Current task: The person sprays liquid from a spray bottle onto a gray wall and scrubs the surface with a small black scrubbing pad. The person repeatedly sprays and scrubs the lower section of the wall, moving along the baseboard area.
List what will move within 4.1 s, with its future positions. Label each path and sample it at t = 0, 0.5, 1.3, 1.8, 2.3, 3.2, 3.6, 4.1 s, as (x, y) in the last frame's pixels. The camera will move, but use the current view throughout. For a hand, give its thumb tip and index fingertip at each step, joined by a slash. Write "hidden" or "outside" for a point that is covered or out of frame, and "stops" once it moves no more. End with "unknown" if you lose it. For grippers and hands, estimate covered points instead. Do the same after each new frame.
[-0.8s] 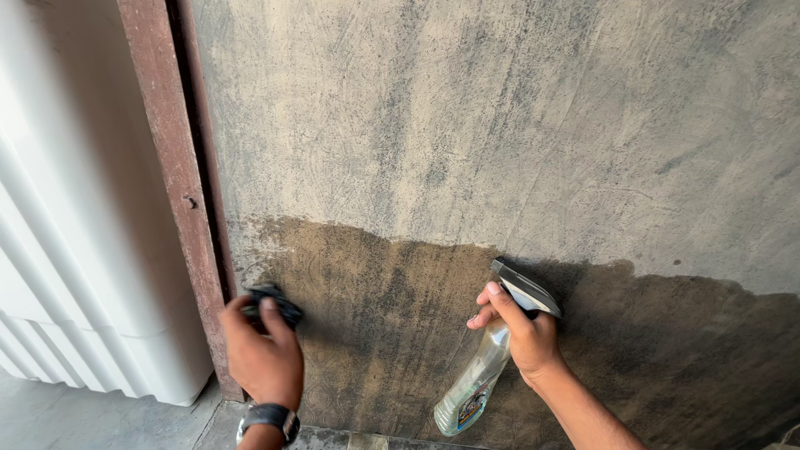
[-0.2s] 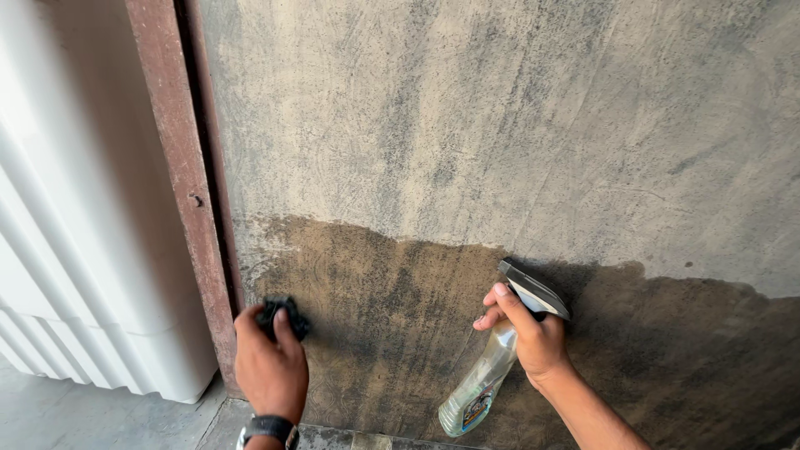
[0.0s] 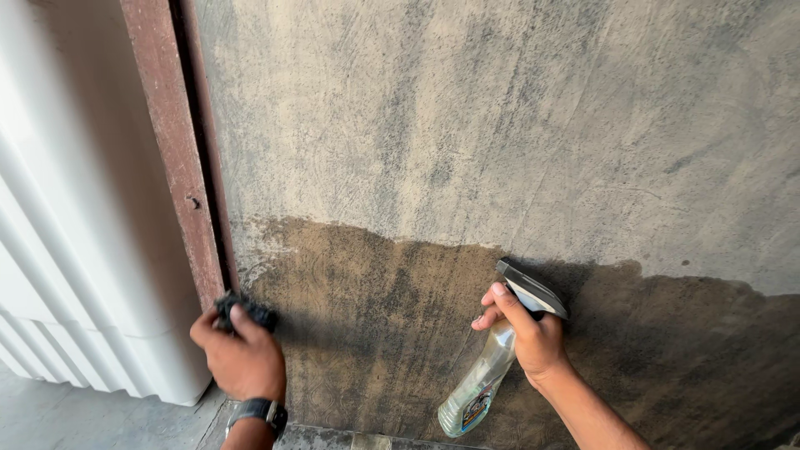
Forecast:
small black scrubbing pad: (246, 314) (260, 324) (259, 354) (256, 331) (253, 298) (265, 261) (288, 266) (284, 257)
clear spray bottle with dark nozzle: (496, 352) (493, 351) (408, 414) (411, 411) (426, 401) (480, 334) stops
left hand: (234, 310)/(214, 315) (252, 321)/(233, 326) (251, 351)/(234, 361) (248, 327)/(229, 333) (245, 294)/(224, 293) (259, 260)/(242, 253) (285, 264)/(267, 253) (280, 254)/(260, 244)
right hand: (499, 289)/(490, 302) (496, 290)/(487, 301) (383, 374)/(384, 390) (392, 358)/(392, 370) (404, 349)/(399, 356) (482, 265)/(473, 276) stops

